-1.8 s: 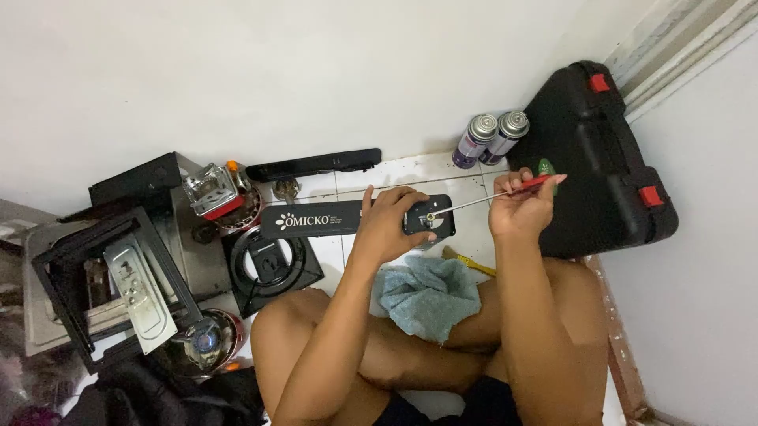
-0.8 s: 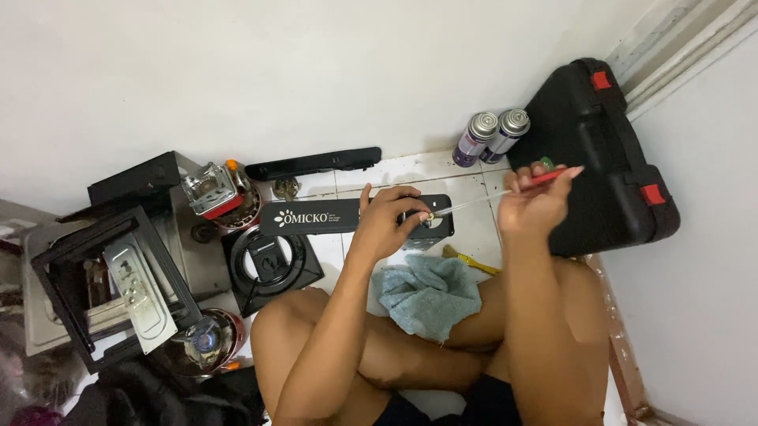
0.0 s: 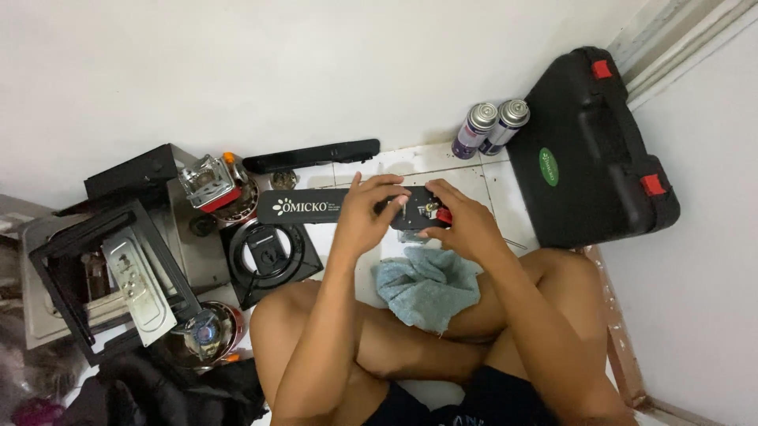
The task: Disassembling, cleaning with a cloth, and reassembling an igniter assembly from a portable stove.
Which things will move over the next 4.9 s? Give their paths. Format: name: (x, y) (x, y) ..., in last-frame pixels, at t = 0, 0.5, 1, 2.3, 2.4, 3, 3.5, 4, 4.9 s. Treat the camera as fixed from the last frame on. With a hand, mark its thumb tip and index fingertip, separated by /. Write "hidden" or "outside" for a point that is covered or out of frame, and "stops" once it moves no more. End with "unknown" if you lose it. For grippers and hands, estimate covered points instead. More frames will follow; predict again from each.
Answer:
red-handled screwdriver: (447, 218) (445, 223) (440, 226) (440, 227) (440, 227) (442, 222) (501, 223) (463, 220) (481, 179)
left hand: (405, 199)/(408, 197) (268, 292)/(271, 292) (284, 257)/(281, 255) (283, 252)/(286, 246) (283, 253)/(285, 247) (410, 241)/(416, 183) (414, 236)/(418, 186) (424, 235)/(430, 187) (433, 239)/(435, 190)
right hand: (428, 238)/(427, 186) (419, 240)/(426, 190) (412, 240)/(420, 191) (410, 241)/(419, 192) (411, 241)/(419, 192) (416, 238)/(433, 177) (487, 197)/(478, 178) (435, 229)/(439, 183) (500, 147)/(475, 168)

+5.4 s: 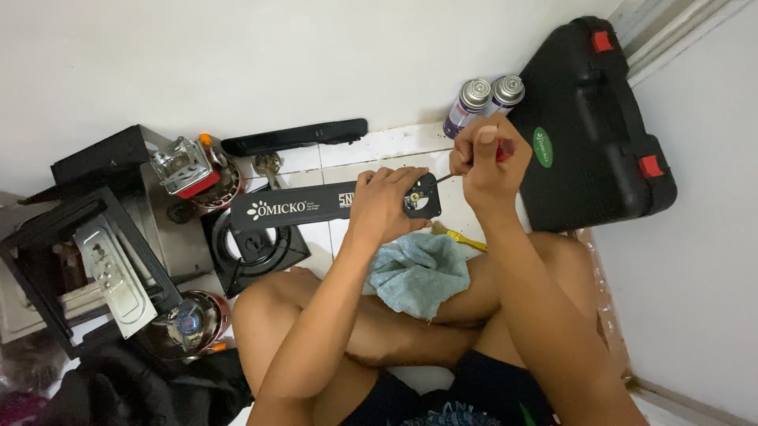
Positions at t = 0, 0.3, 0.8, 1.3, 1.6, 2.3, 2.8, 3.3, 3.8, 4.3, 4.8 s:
red-handled screwdriver: (476, 164) (474, 161) (459, 162) (455, 153) (466, 147) (461, 150) (468, 154) (455, 154) (457, 159) (463, 146) (459, 145)
right hand: (493, 130)/(471, 152) (493, 121)/(467, 151) (493, 120)/(459, 143) (490, 115)/(447, 151) (519, 106)/(477, 116) (488, 97)/(463, 135) (535, 104)/(479, 116) (489, 115)/(456, 131) (475, 107)/(480, 112) (511, 105)/(487, 90) (501, 102)/(457, 112)

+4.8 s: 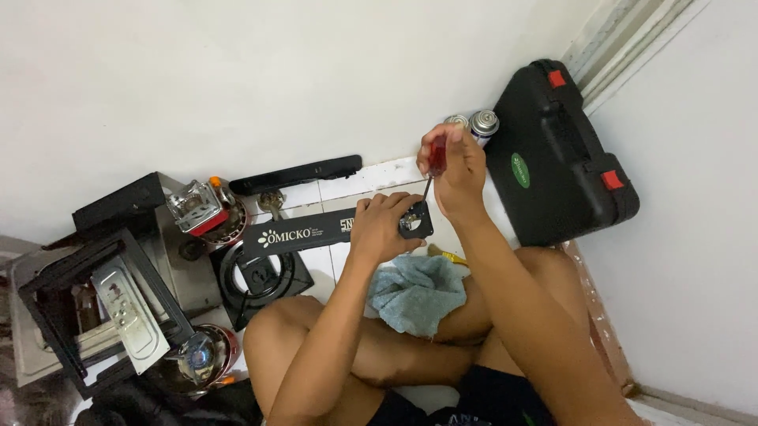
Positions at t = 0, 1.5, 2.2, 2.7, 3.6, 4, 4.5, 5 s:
red-handled screwdriver: (434, 167) (434, 168) (442, 176) (436, 182) (435, 175) (435, 174) (432, 170) (435, 180)
left hand: (421, 244)/(422, 198) (424, 228)/(417, 200) stops
right hand: (463, 129)/(429, 140) (461, 129)/(432, 142) (465, 135)/(449, 153) (449, 129)/(447, 171) (465, 137)/(437, 148) (452, 129)/(438, 152) (470, 136)/(426, 150) (440, 167)/(436, 160)

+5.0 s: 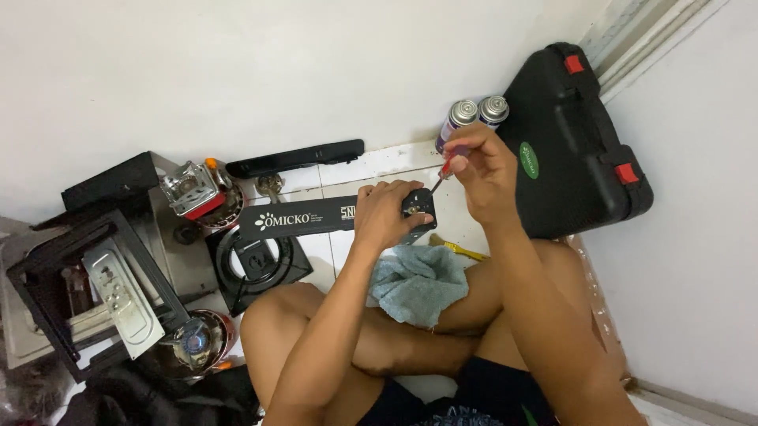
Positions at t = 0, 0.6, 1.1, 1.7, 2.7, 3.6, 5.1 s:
left hand: (430, 221)/(422, 188) (429, 221)/(420, 188) (415, 212)/(416, 189) (419, 194)/(418, 190) stops
right hand: (453, 156)/(448, 148) (434, 157)/(430, 137) (455, 169)/(438, 151) (450, 185)/(441, 167) (437, 173)/(445, 172) (451, 172)/(434, 155) (438, 156)/(458, 151)

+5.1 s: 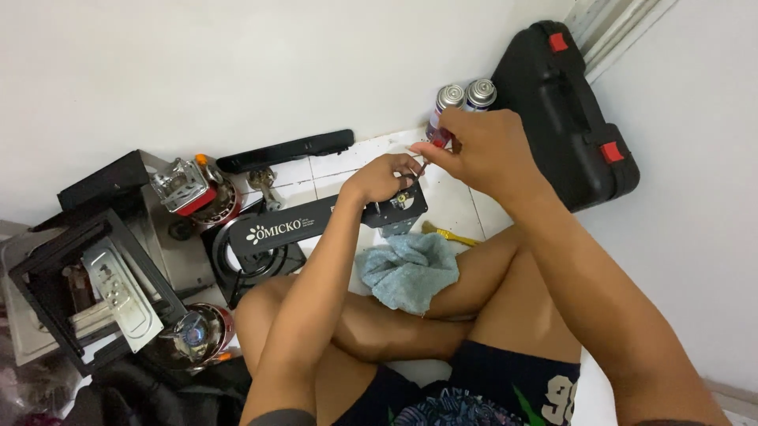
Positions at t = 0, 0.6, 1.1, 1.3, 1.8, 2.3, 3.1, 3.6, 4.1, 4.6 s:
black OMICKO stove panel with igniter: (326, 217) (325, 217) (324, 216) (324, 216) (324, 215) (323, 217) (323, 215) (328, 217) (327, 221) (323, 233)
red-handled screwdriver: (432, 150) (427, 148) (436, 149) (427, 146) (430, 150) (433, 158) (410, 170) (418, 168) (427, 167) (468, 143)
right hand: (420, 141)/(441, 135) (421, 145)/(413, 120) (412, 145)/(445, 143) (424, 135)/(426, 109) (423, 155)/(416, 137) (412, 152)/(442, 139) (411, 143)/(428, 145) (426, 149)/(428, 141) (437, 135)/(450, 150) (493, 123)/(510, 151)

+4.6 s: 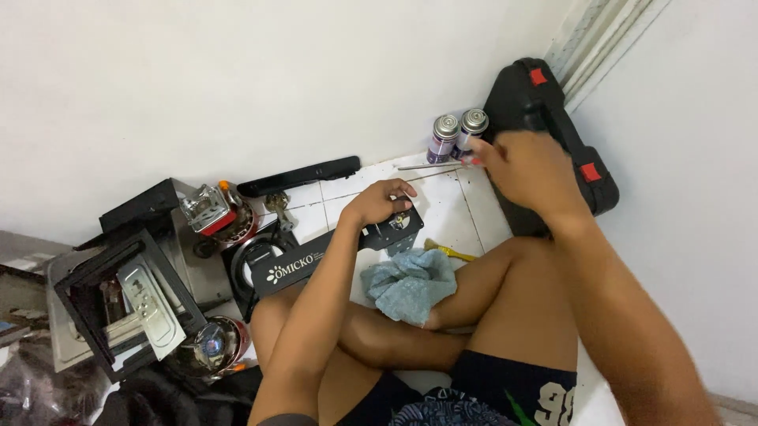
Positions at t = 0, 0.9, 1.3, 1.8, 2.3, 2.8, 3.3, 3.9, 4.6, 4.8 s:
black OMICKO stove panel with igniter: (328, 250) (329, 246) (325, 240) (328, 239) (327, 237) (327, 238) (327, 231) (326, 221) (323, 234) (318, 240)
red-handled screwdriver: (458, 163) (443, 219) (438, 203) (416, 202) (418, 201) (415, 202) (417, 202) (415, 209) (461, 219) (464, 208)
left hand: (407, 205)/(414, 196) (400, 197)/(410, 194) (396, 198)/(397, 192) (398, 208)/(398, 201) (399, 204)/(399, 201) (391, 199)/(392, 191) (403, 208)/(396, 205) (400, 210)/(403, 202) stops
right hand: (479, 144)/(498, 170) (446, 230)/(445, 226) (428, 227)/(431, 221) (413, 220)/(413, 227) (414, 222)/(413, 229) (412, 224)/(411, 230) (414, 225)/(413, 231) (405, 233)/(409, 237) (471, 232)/(476, 220) (471, 203)/(475, 199)

